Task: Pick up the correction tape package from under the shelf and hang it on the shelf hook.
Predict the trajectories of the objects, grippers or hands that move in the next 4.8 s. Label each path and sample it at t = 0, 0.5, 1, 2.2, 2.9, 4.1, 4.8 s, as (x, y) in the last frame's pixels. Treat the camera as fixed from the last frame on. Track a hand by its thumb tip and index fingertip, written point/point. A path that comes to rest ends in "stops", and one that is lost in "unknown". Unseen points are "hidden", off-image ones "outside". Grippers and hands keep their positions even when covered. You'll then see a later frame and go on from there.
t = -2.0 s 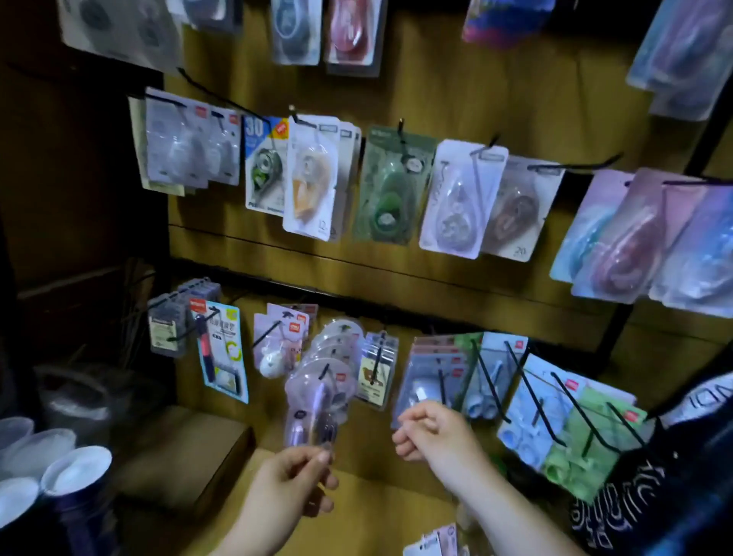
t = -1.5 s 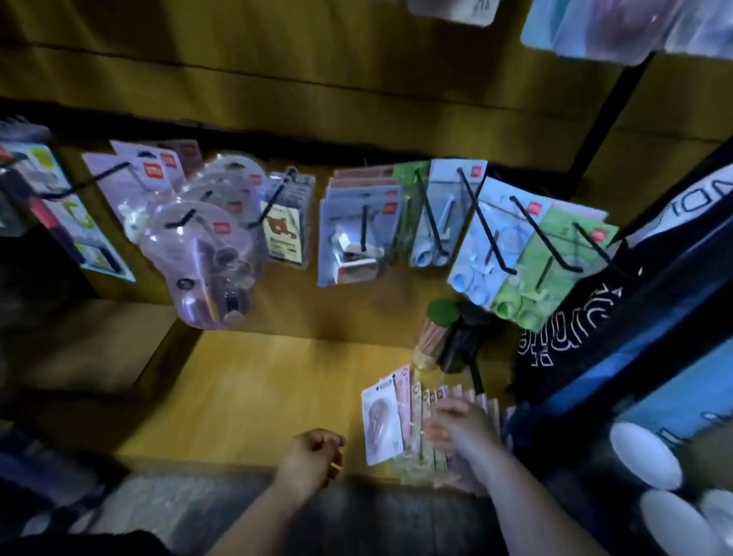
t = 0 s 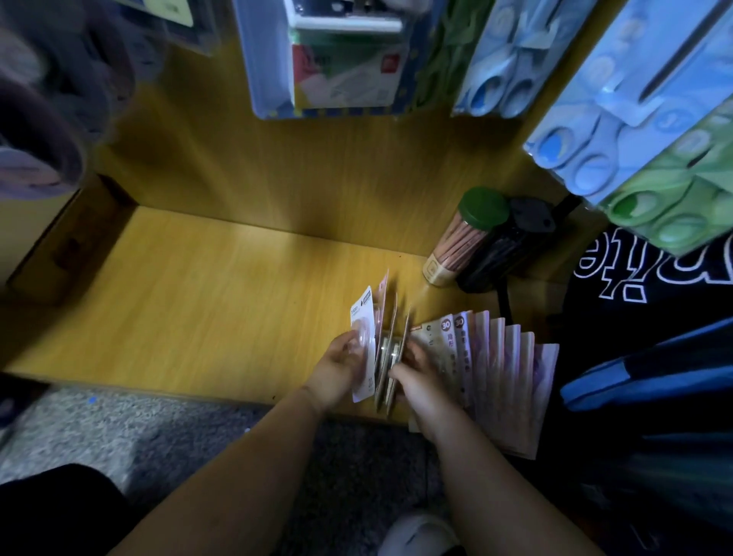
white correction tape package: (363, 344) (358, 336) outside hidden hidden hidden hidden
pink cat correction tape package: (380, 327) (386, 295) (498, 290) hidden hidden hidden hidden
yellow cat correction tape package: (388, 350) (396, 342) outside hidden hidden hidden hidden
yellow cat correction tape package: (400, 361) (410, 325) hidden hidden hidden hidden hidden
left hand: (360, 345)/(359, 330) (335, 334)/(354, 321) (331, 392)/(358, 389) unknown
right hand: (381, 364)/(387, 338) (374, 338)/(366, 332) (377, 447)/(391, 394) unknown

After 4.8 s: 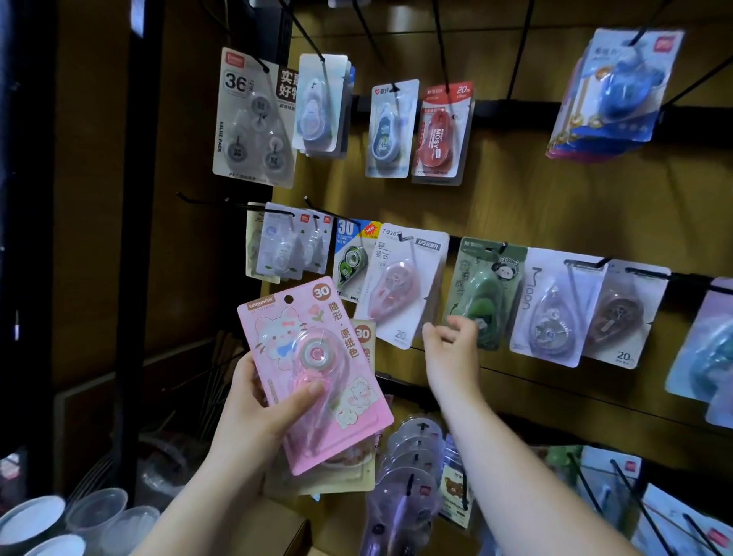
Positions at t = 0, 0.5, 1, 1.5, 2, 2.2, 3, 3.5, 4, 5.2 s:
pink cat correction tape package: (315, 373) (397, 346) (474, 280) (523, 108) (540, 35) (541, 41) (509, 129) (489, 179) stops
yellow cat correction tape package: (338, 464) (411, 455) (416, 390) (372, 290) (373, 259) (375, 263) (391, 239) (408, 210) (433, 192) (529, 80)
yellow cat correction tape package: (344, 484) (425, 477) (444, 447) (429, 343) (428, 314) (430, 316) (445, 220) (465, 267) (503, 164) (411, 208)
left hand: (328, 374)/(288, 345) (438, 366)/(378, 311) (463, 363)/(414, 295) (389, 270)/(356, 224) (394, 234)/(355, 182) (394, 238)/(355, 186) (405, 222)/(378, 164) (439, 190)/(394, 130) (514, 197)/(467, 135) (420, 207)/(387, 136)
right hand: (426, 319)/(437, 312) (418, 369)/(458, 354) (500, 300)/(511, 307) (558, 125)/(569, 126) (580, 46)/(588, 49) (579, 54)/(585, 55) (521, 154)/(530, 158) (486, 142)/(497, 151) (500, 206)/(512, 205) (580, 87)/(580, 90)

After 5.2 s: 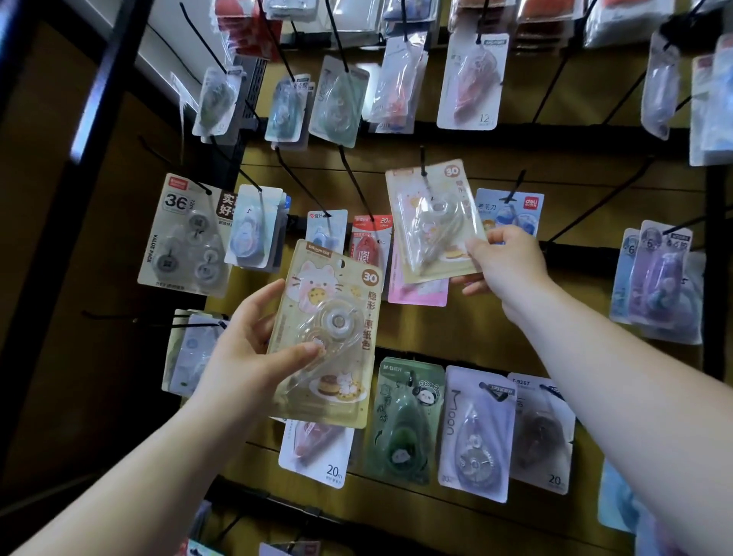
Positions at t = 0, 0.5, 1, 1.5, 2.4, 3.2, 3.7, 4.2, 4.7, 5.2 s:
yellow cat correction tape package: (435, 221) (430, 242) (392, 285) (392, 285) (392, 285) (392, 285) (392, 285) hidden hidden hidden
yellow cat correction tape package: (328, 335) (324, 334) (367, 323) (423, 267) (418, 215) (417, 239) stops
left hand: (323, 347)/(293, 278) (322, 344)/(290, 275) (362, 333)/(331, 280) (343, 341)/(330, 292) (332, 380)/(326, 334) (333, 391)/(325, 340) outside outside outside outside
right hand: (468, 237)/(469, 238) (451, 256)/(453, 266) (401, 309)/(402, 311) (459, 262)/(465, 267) (454, 202)/(448, 204) (453, 253)/(456, 252) outside outside outside outside

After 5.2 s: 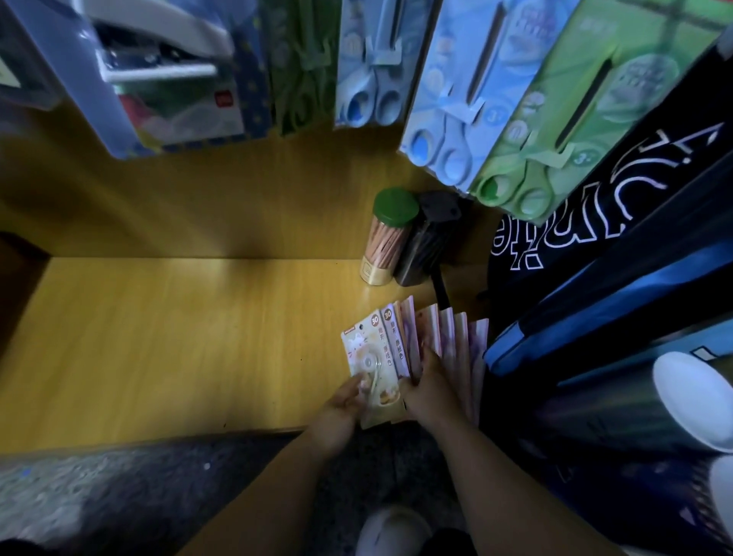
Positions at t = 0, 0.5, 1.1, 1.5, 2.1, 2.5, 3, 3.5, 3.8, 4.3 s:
yellow cat correction tape package: (373, 369) (356, 353) (288, 346) (26, 409) hidden hidden hidden hidden hidden hidden
lavender cat correction tape package: (394, 340) (376, 337) (210, 323) outside hidden hidden hidden hidden hidden hidden
orange correction tape package: (410, 335) (390, 333) (200, 354) outside hidden hidden hidden hidden hidden hidden
pink-purple correction tape package: hidden hidden (317, 269) (3, 219) hidden hidden hidden hidden hidden hidden
left hand: (367, 386)/(371, 369) (347, 388)/(353, 360) (253, 365)/(231, 359) outside unknown
right hand: (400, 374)/(417, 335) (359, 388)/(382, 362) (307, 385)/(296, 353) (11, 532)/(23, 460) unknown

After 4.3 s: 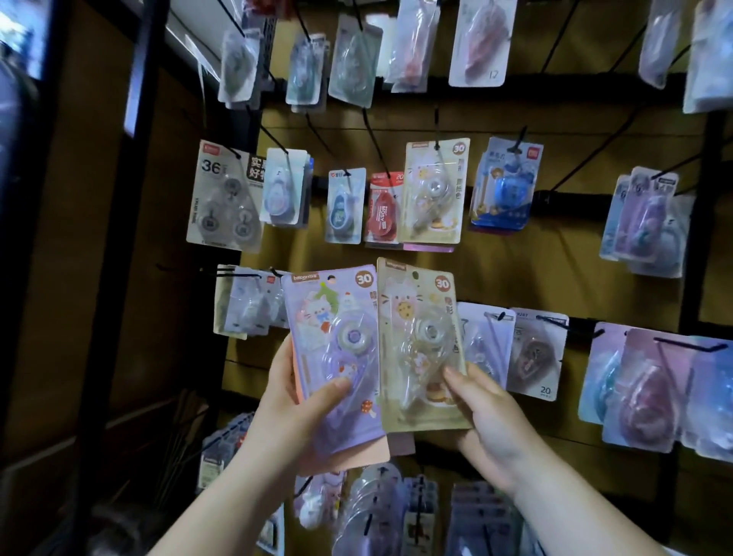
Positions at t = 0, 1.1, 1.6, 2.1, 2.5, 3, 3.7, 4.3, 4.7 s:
yellow cat correction tape package: (420, 346) (440, 151) (446, 162) (440, 191) (447, 158) (446, 174) (433, 201) stops
lavender cat correction tape package: (338, 358) (328, 277) (324, 280) (331, 286) (338, 285) (339, 286) (324, 283) (337, 266) (378, 238)
orange correction tape package: (349, 459) (314, 348) (315, 349) (321, 355) (328, 353) (329, 356) (310, 350) (331, 336) (339, 287)
pink-purple correction tape package: (401, 444) (354, 345) hidden hidden hidden hidden hidden hidden hidden
left hand: (354, 387)/(325, 327) (334, 295)/(305, 239) (329, 310)/(303, 243) (335, 308)/(306, 249) (342, 307)/(313, 251) (346, 311)/(317, 255) (328, 320)/(303, 250) (341, 288)/(313, 229) (359, 266)/(336, 217)
right hand: (433, 364)/(421, 353) (455, 162)/(450, 164) (461, 174)/(459, 174) (455, 198)/(450, 194) (465, 168)/(457, 165) (461, 181)/(458, 180) (439, 218)/(448, 217) (386, 241)/(394, 230) (397, 260)/(398, 264)

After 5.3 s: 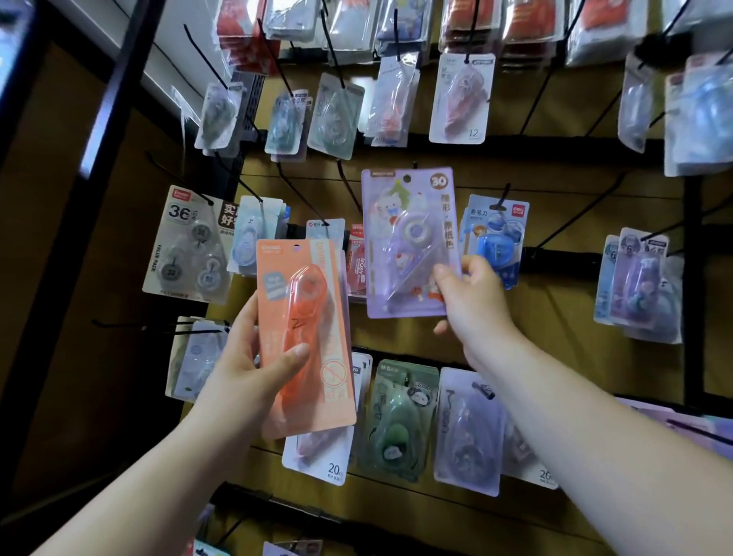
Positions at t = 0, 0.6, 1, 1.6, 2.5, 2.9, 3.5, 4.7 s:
lavender cat correction tape package: (411, 242) (419, 212) (420, 242) (416, 252) stops
orange correction tape package: (302, 336) (287, 341) (285, 340) (340, 336) (631, 302) (640, 244) (622, 249) (617, 278)
pink-purple correction tape package: (345, 321) (330, 320) (331, 306) (380, 305) (545, 351) (519, 357) (504, 365) (563, 358)
left hand: (325, 343)/(289, 275) (298, 347)/(264, 279) (294, 349)/(258, 286) (353, 360)/(333, 299) (548, 407)/(528, 318) (512, 398)/(498, 321) (499, 410)/(490, 335) (563, 398)/(553, 347)
right hand: (437, 263)/(436, 264) (447, 228)/(445, 228) (442, 254)/(438, 256) (378, 338)/(393, 348) (649, 336)/(670, 340) (690, 265)/(693, 264) (658, 280)/(649, 277) (576, 363)/(573, 360)

